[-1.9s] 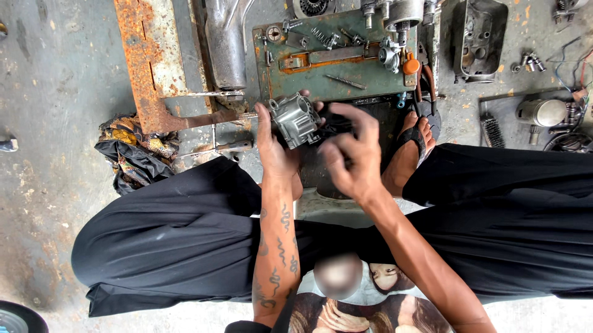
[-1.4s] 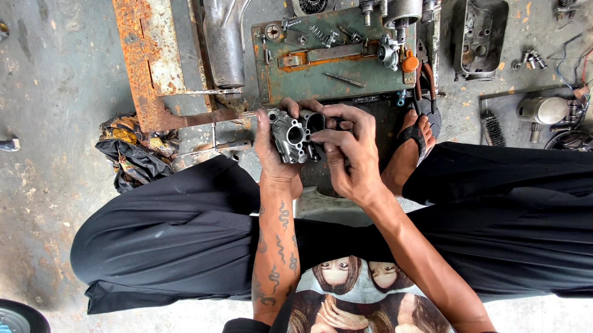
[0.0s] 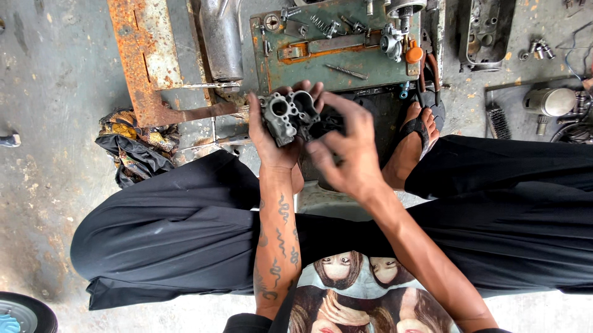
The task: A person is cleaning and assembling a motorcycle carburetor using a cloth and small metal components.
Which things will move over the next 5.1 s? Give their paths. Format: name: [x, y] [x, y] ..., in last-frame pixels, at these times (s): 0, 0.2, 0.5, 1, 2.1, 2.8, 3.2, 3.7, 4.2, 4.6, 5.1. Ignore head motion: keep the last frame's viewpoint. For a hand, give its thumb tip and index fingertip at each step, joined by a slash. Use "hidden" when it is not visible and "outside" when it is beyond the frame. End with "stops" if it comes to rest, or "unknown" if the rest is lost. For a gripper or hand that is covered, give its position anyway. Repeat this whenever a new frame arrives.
grey metal carburetor body: [289, 116] [281, 119] [286, 117] [283, 123] [293, 119] [289, 117] [297, 123] [302, 132] [292, 124] [291, 132] [287, 132]
black cloth: [332, 125] [336, 126] [340, 123] [332, 148] [314, 158] [308, 162] [323, 169] [332, 164] [338, 141] [323, 148] [339, 162]
left hand: [250, 95]/[289, 90] [241, 99]/[278, 91] [248, 99]/[285, 91] [242, 108]/[276, 97] [263, 108]/[286, 97] [260, 108]/[283, 97] [271, 111]/[294, 101] [291, 121]/[312, 114] [270, 112]/[287, 108] [283, 124]/[300, 115] [269, 121]/[287, 117]
right hand: [311, 145]/[321, 148] [351, 130]/[361, 128] [348, 147]/[352, 142] [337, 137]/[341, 117] [319, 157]/[309, 126] [310, 157]/[294, 125] [322, 161]/[309, 145] [331, 148]/[322, 122] [348, 143]/[353, 111] [330, 147]/[317, 125] [347, 150]/[338, 129]

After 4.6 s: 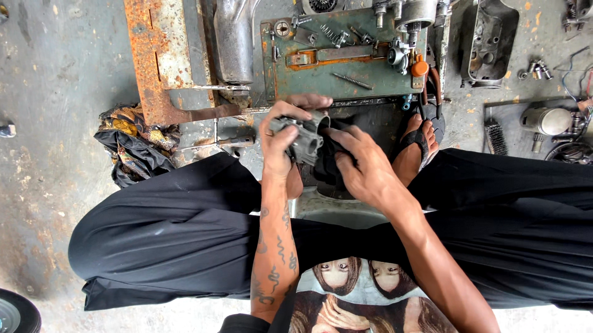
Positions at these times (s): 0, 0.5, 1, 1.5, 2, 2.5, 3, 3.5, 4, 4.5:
grey metal carburetor body: [301, 137] [296, 137] [304, 144] [296, 146] [311, 153] [317, 163] [326, 154] [305, 137] [308, 136] [307, 129]
black cloth: [332, 154] [345, 169] [338, 144] [340, 159] [334, 172] [340, 179] [344, 173] [361, 140] [332, 164] [331, 155]
left hand: [294, 129]/[310, 121] [280, 125]/[297, 122] [310, 111]/[315, 121] [289, 117]/[301, 125] [321, 135]/[320, 142] [326, 137]/[328, 142] [338, 128]/[338, 130] [283, 119]/[292, 124] [297, 126]/[301, 129] [287, 120]/[299, 112]
right hand: [337, 154]/[324, 131] [353, 158]/[344, 136] [353, 155]/[320, 149] [347, 163]/[340, 152] [329, 167]/[324, 162] [340, 181]/[328, 178] [353, 169]/[337, 163] [388, 161]/[365, 148] [338, 149]/[331, 130] [340, 150]/[331, 131]

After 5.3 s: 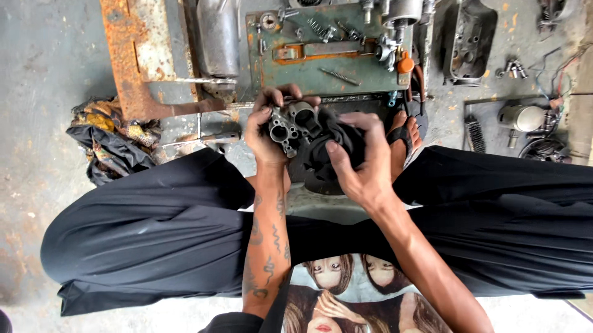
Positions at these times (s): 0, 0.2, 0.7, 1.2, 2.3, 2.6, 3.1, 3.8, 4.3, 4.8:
grey metal carburetor body: [292, 125] [286, 131] [286, 130] [283, 128] [281, 129] [287, 126] [289, 128] [286, 136] [279, 130] [282, 129]
black cloth: [330, 148] [313, 147] [334, 153] [309, 150] [338, 152] [330, 145] [322, 156] [319, 158] [320, 141] [323, 146]
left hand: [268, 112]/[279, 108] [264, 117]/[275, 111] [260, 114]/[275, 110] [272, 103]/[289, 103] [265, 103]/[271, 108] [270, 103]/[278, 109] [272, 108]/[279, 113] [264, 104]/[277, 104] [262, 112]/[278, 103] [259, 113]/[283, 95]
right hand: [332, 142]/[344, 115] [308, 145]/[306, 126] [368, 113]/[351, 110] [313, 118]/[318, 96] [336, 135]/[349, 115] [325, 156]/[327, 139] [336, 148]/[326, 135] [331, 154]/[321, 141] [318, 148]/[306, 134] [317, 144]/[324, 130]

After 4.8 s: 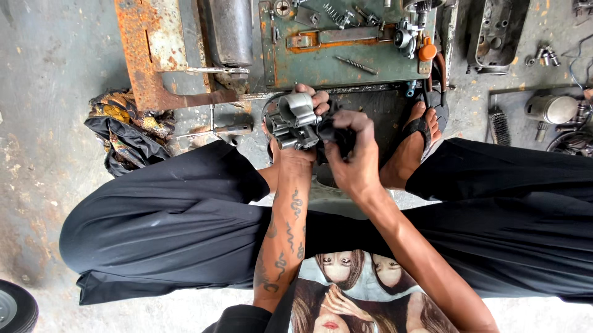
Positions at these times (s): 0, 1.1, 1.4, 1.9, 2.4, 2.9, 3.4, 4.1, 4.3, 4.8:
grey metal carburetor body: [294, 121] [294, 122] [298, 123] [293, 123] [296, 122] [294, 122] [313, 117] [313, 118] [302, 121] [305, 129]
black cloth: [336, 139] [328, 146] [338, 149] [340, 143] [343, 141] [336, 143] [337, 134] [331, 145] [338, 153] [324, 165]
left hand: [270, 105]/[295, 86] [273, 105]/[301, 95] [281, 101]/[294, 103] [279, 99]/[289, 103] [280, 100]/[294, 95] [276, 96]/[292, 82] [293, 96]/[296, 99] [300, 93]/[299, 102] [280, 94]/[285, 92] [289, 104]/[290, 104]
right hand: [330, 137]/[338, 122] [335, 127]/[322, 119] [336, 122]/[335, 112] [332, 128]/[332, 113] [332, 129]/[335, 101] [329, 132]/[330, 108] [328, 121]/[330, 105] [334, 135]/[327, 134] [350, 155]/[347, 151] [316, 143]/[318, 127]

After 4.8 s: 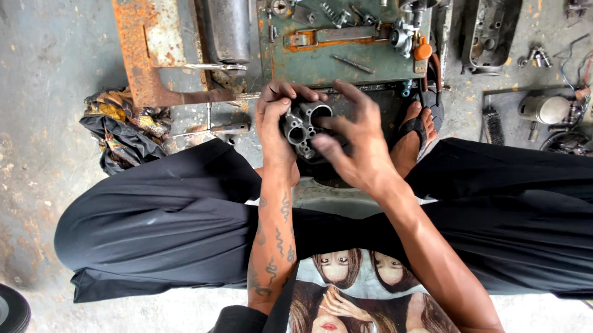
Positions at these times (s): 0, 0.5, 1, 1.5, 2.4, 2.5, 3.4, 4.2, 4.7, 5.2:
grey metal carburetor body: [306, 127] [298, 113] [308, 107] [331, 126] [298, 110] [294, 117] [307, 124] [310, 120] [302, 124] [303, 121]
black cloth: [324, 163] [321, 149] [317, 126] [338, 148] [315, 150] [331, 164] [334, 108] [339, 122] [332, 121] [353, 149]
left hand: [289, 102]/[290, 102] [276, 94]/[282, 88] [291, 95]/[297, 96] [319, 94]/[321, 85] [298, 84]/[320, 85] [294, 79]/[315, 79] [302, 96]/[313, 92] [294, 107]/[313, 100] [303, 94]/[322, 76] [288, 91]/[294, 92]
right hand: [317, 140]/[318, 125] [332, 158]/[336, 146] [307, 142]/[322, 102] [355, 101]/[346, 98] [315, 160]/[331, 147] [344, 162]/[350, 146] [322, 106]/[336, 88] [327, 134]/[332, 104] [323, 129]/[336, 106] [356, 151]/[388, 90]

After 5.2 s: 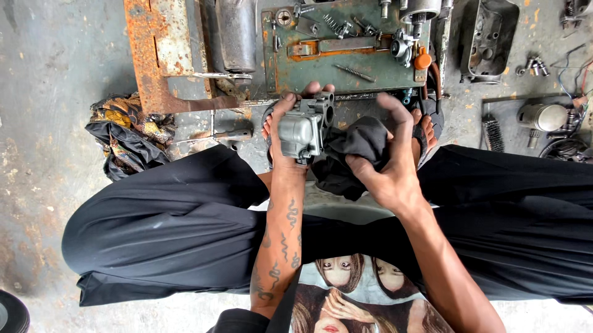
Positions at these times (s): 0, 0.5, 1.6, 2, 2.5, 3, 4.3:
black cloth: [354, 154] [355, 147] [351, 140] [349, 142] [340, 148] [349, 141] [351, 150]
left hand: [290, 98]/[297, 100] [292, 99]/[299, 103] [291, 99]/[292, 107] [286, 99]/[289, 110] [283, 100]/[287, 112] [294, 100]/[298, 109] [285, 100]/[291, 103]
right hand: [357, 157]/[388, 98] [342, 147]/[353, 125] [339, 126]/[336, 111] [335, 135]/[334, 118] [329, 145]/[328, 125] [338, 131]/[333, 116] [336, 138]/[335, 121]

